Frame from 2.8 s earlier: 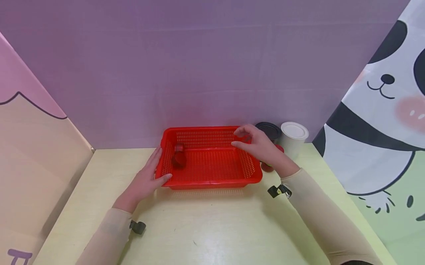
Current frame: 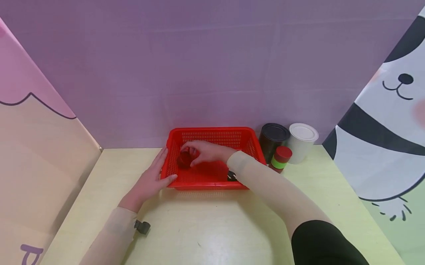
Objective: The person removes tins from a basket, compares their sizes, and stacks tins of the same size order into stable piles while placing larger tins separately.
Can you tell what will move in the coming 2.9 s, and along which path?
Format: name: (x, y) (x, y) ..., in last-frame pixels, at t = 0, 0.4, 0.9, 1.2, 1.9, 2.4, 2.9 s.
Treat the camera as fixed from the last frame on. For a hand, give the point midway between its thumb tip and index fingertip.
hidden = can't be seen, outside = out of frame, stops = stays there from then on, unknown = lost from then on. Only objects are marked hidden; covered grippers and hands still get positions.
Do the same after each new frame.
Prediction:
small red round tin: (185, 160) (185, 160) (185, 159) (185, 159) (187, 152) (196, 145) (213, 142)
right hand: (195, 158) (194, 159) (193, 160) (193, 159) (194, 154) (204, 145) (220, 142)

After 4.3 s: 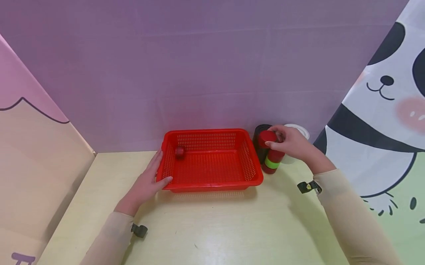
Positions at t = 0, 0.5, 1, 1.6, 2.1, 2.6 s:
small red round tin: (268, 140) (278, 144) (279, 146) stops
right hand: (273, 140) (281, 143) (284, 145) (284, 146) (285, 144) (283, 138)

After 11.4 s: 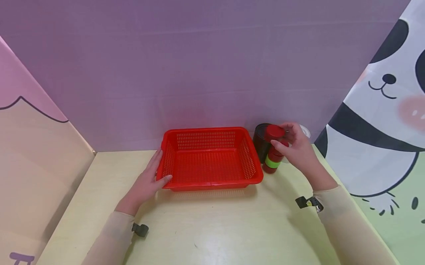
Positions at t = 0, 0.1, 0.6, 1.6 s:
small red round tin: (274, 133) (277, 134) (283, 138) (282, 139)
right hand: (281, 134) (283, 135) (290, 137) (289, 139)

